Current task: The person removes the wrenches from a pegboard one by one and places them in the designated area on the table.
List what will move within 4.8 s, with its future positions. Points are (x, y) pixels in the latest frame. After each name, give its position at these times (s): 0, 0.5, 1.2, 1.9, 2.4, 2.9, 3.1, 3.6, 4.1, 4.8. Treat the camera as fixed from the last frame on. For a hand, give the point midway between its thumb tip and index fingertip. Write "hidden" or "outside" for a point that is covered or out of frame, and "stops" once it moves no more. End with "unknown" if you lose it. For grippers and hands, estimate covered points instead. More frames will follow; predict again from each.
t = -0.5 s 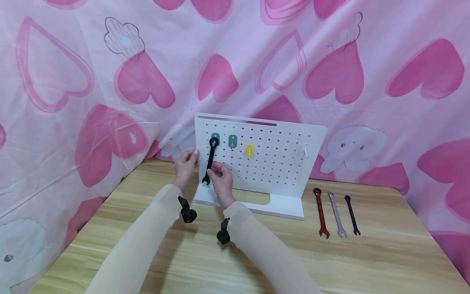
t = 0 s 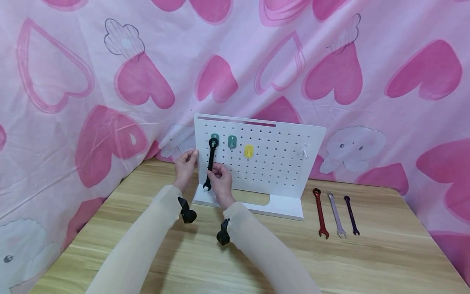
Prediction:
large black combination wrench: (211, 164) (211, 166) (210, 169) (209, 173) (209, 175) (210, 172) (218, 174) (251, 177) (285, 183) (329, 193)
right hand: (209, 168) (209, 170) (210, 171) (208, 177) (208, 177) (210, 175) (217, 177) (251, 181) (286, 187) (330, 196)

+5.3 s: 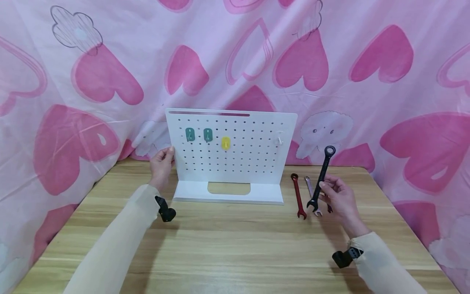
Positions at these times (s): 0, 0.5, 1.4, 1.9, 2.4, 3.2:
large black combination wrench: (322, 178) (336, 182) (343, 196) stops
right hand: (324, 181) (339, 184) (347, 198) stops

